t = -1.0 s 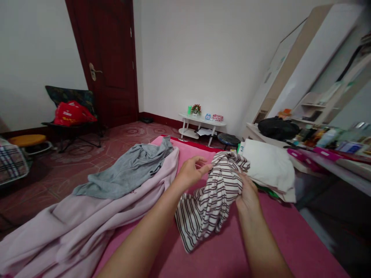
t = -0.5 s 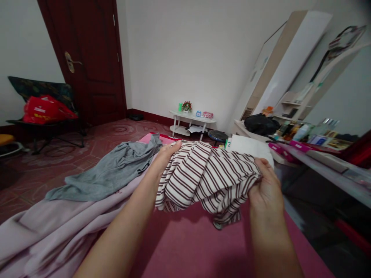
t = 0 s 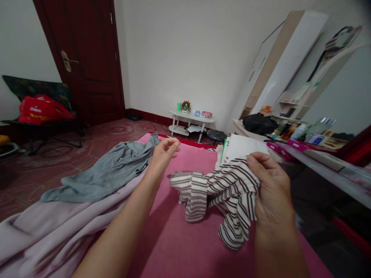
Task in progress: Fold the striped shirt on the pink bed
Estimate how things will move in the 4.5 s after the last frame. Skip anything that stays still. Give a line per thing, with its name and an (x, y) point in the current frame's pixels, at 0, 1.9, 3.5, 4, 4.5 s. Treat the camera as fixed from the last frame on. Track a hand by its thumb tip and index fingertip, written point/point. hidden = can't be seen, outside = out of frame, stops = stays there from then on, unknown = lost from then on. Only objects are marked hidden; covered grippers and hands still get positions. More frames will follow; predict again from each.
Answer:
white shirt with dark stripes: (223, 193) (220, 185) hidden (252, 243) (202, 190)
left hand: (182, 143)/(181, 144) (191, 163)/(192, 145) (202, 172)/(204, 157) (227, 232)/(229, 232) (140, 134)/(134, 130)
right hand: (251, 157)/(255, 156) (255, 162)/(260, 150) unknown

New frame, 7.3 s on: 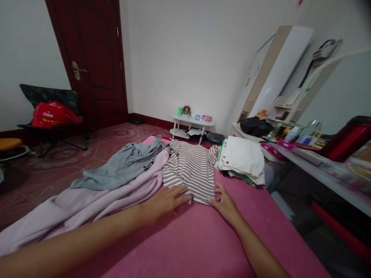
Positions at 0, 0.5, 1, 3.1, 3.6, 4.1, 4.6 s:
white shirt with dark stripes: (191, 170) (193, 171) (194, 188) (184, 207) (184, 196) (184, 190) (180, 192)
left hand: (174, 211)/(193, 198) (171, 185)/(173, 185) (148, 193)/(157, 193) (165, 236)/(163, 237) (173, 168)/(173, 157) (179, 173)/(181, 167) (189, 177)/(182, 167)
right hand: (210, 200)/(215, 184) (219, 192)/(217, 190) unknown

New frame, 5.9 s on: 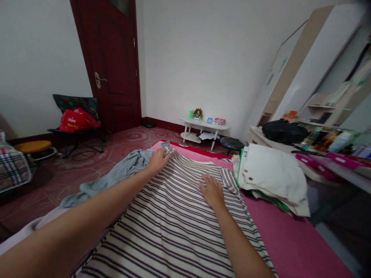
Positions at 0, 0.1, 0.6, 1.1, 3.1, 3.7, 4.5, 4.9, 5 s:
white shirt with dark stripes: (180, 212) (180, 213) (182, 217) (185, 216) (198, 218) (200, 217) (202, 209) stops
left hand: (176, 160)/(176, 159) (179, 168)/(180, 167) (185, 181)/(186, 171) (173, 154)/(173, 155) outside (188, 210)/(194, 207) (188, 210)/(193, 207) (186, 211)/(191, 207) (186, 212)/(190, 208)
right hand: (202, 183)/(203, 177) (202, 183)/(203, 177) (203, 184)/(203, 177) (206, 181)/(209, 173) (199, 172)/(201, 172) (212, 177)/(212, 172) (205, 163)/(203, 157) (195, 165)/(194, 163) (192, 164)/(190, 162)

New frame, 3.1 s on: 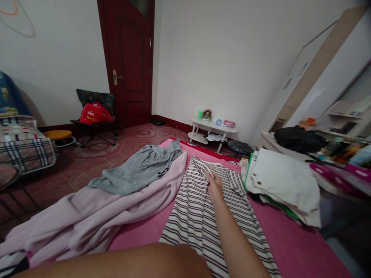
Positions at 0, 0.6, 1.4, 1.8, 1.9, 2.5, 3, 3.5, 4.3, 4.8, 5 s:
white shirt with dark stripes: (206, 212) (207, 212) (209, 206) (209, 205) (208, 204) (207, 203) (208, 205) (209, 210) (214, 244) (208, 237) (209, 221)
left hand: outside (197, 204)/(202, 203) (196, 205)/(201, 202) (194, 205)/(198, 203) (194, 206)/(198, 203) (194, 206)/(198, 203) (194, 205)/(198, 203) (195, 203)/(200, 201) (198, 206)/(201, 205) (207, 219)/(211, 219) (222, 245)/(228, 238)
right hand: (208, 171)/(209, 171) (221, 177)/(220, 172) (213, 163)/(212, 157) (203, 165)/(202, 163) (201, 163)/(199, 161) (198, 163)/(195, 159) (203, 162)/(202, 155) (193, 165)/(196, 160) outside/(273, 262) outside (235, 235)/(230, 233)

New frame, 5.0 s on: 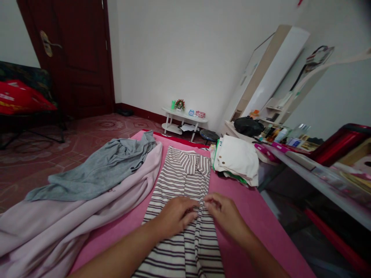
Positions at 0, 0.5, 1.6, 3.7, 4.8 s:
white shirt with dark stripes: (185, 201) (182, 196) (176, 218) (177, 204) (182, 230)
left hand: (197, 216)/(201, 210) (204, 239)/(202, 229) (189, 202)/(191, 207) (153, 191)/(169, 188) unknown
right hand: (206, 206)/(202, 206) (206, 167)/(206, 170) (202, 236)/(197, 221) unknown

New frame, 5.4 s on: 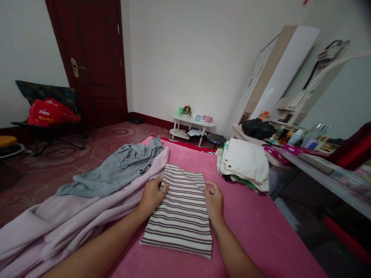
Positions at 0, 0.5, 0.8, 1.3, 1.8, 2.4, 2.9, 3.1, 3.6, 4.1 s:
white shirt with dark stripes: (181, 210) (183, 211) (182, 210) (185, 212) (209, 146) (198, 195) (198, 195) (198, 195) (203, 187) (204, 176)
left hand: (167, 184)/(167, 186) (166, 188)/(167, 187) (167, 188)/(167, 187) (179, 190)/(173, 172) (191, 145)/(182, 121) (170, 204)/(179, 196) (182, 195)/(176, 183) (184, 195)/(178, 187) (216, 244)/(222, 223) (210, 220)/(218, 224)
right hand: (205, 186)/(205, 183) (203, 191)/(202, 191) (203, 189)/(205, 185) (198, 189)/(194, 179) (228, 152)/(232, 143) (226, 196)/(223, 195) (222, 202)/(220, 205) (217, 196)/(219, 193) (199, 185)/(202, 184) (208, 180)/(207, 171)

